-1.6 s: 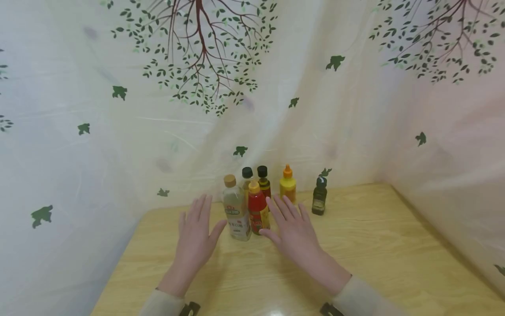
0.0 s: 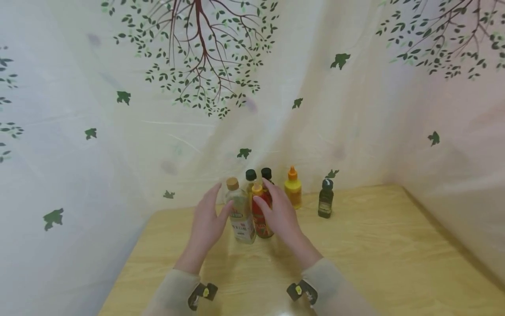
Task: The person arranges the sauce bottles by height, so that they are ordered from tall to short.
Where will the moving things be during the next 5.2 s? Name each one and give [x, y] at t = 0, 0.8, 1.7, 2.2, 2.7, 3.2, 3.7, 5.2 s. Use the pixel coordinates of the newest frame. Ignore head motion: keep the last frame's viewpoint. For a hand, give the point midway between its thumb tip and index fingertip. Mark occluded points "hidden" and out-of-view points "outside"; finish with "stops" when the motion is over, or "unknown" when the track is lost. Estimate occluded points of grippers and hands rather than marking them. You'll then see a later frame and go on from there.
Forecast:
clear vinegar bottle with tan cap: [240, 213] [240, 213] [239, 213] [224, 212] [208, 210] [200, 211] stops
left hand: [227, 191] [234, 184] [233, 184] [216, 181] [198, 180] [188, 181] stops

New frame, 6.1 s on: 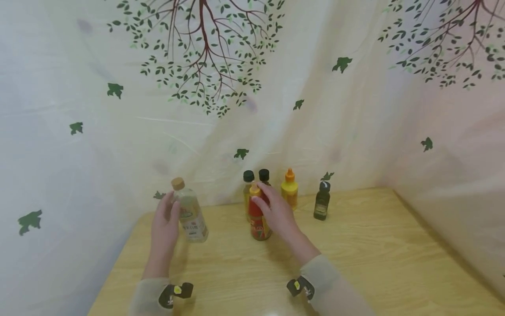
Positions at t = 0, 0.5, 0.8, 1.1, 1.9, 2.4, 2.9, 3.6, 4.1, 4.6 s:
red sauce squeeze bottle: [258, 215] [258, 215] [258, 215] [258, 215] [253, 212] [245, 209] [232, 209] [218, 215] [213, 216] [212, 216]
right hand: [255, 189] [256, 189] [253, 189] [251, 188] [248, 190] [238, 183] [226, 181] [209, 188] [204, 191] [202, 191]

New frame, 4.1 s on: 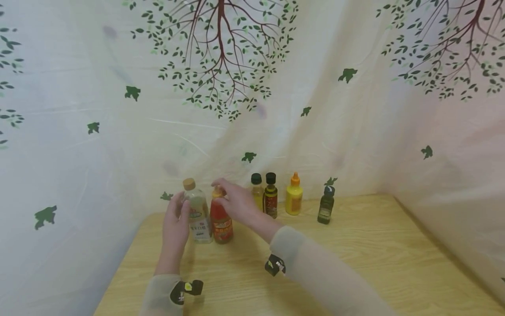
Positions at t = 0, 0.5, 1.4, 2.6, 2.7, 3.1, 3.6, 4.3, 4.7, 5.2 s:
right hand: [213, 192] [212, 192] [212, 192] [229, 185] [231, 184] [241, 180] [253, 175] [254, 177] stops

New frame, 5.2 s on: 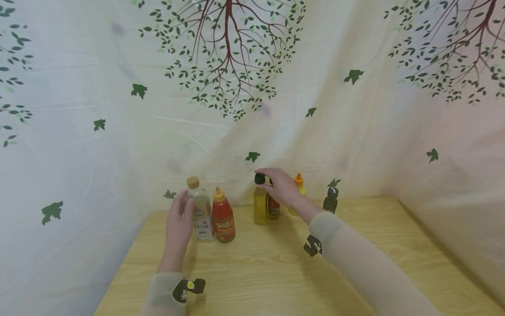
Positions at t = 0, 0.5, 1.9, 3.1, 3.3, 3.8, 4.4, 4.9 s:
yellow oil bottle with dark green cap: [260, 201] [259, 201] [253, 202] [249, 212] [247, 214] [243, 216] stops
right hand: [258, 179] [257, 179] [251, 177] [246, 189] [243, 191] [239, 195] stops

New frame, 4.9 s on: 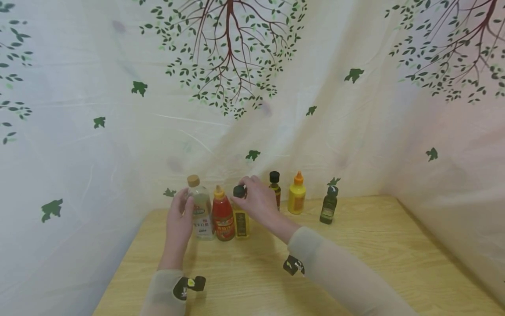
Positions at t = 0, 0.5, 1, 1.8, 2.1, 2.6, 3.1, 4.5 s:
right hand: [237, 194] [236, 194] [235, 192] [249, 177] [259, 171] [267, 170] [271, 172] [271, 178]

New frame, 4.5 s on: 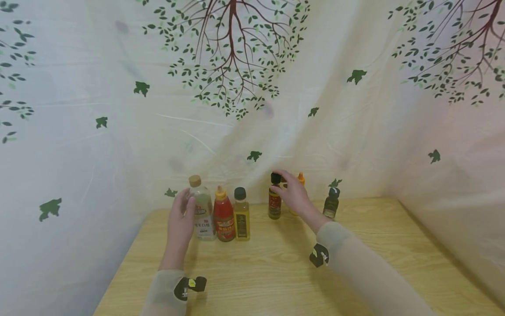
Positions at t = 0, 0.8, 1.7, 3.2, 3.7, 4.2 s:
dark oil bottle with red label and black cap: [275, 197] [273, 198] [272, 201] [261, 215] [260, 218] [261, 221]
right hand: [273, 179] [274, 179] [271, 182] [258, 196] [256, 200] [255, 200]

